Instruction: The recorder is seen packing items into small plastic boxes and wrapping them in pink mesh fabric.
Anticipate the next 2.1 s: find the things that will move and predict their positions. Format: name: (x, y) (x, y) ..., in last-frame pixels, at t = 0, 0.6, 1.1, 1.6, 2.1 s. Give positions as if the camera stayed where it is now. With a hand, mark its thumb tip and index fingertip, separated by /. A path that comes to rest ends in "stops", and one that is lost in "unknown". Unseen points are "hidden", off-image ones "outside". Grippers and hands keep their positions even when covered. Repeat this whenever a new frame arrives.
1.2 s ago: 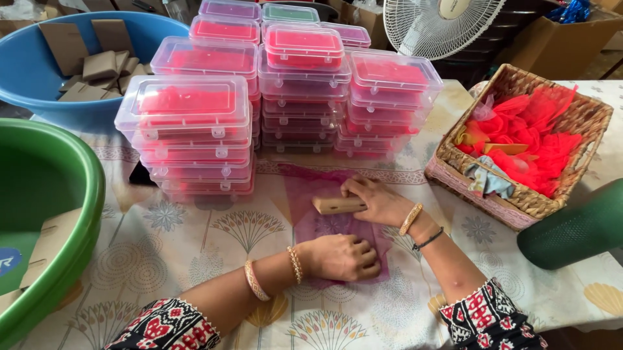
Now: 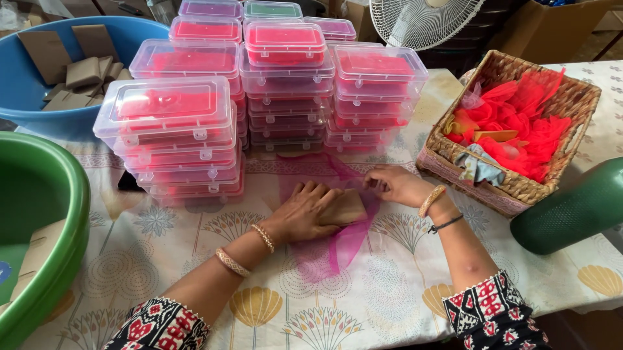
right hand: (377, 199)/(365, 186) (381, 230)/(379, 222) (365, 202)/(370, 195) (365, 211)/(357, 189) (368, 215)/(357, 187)

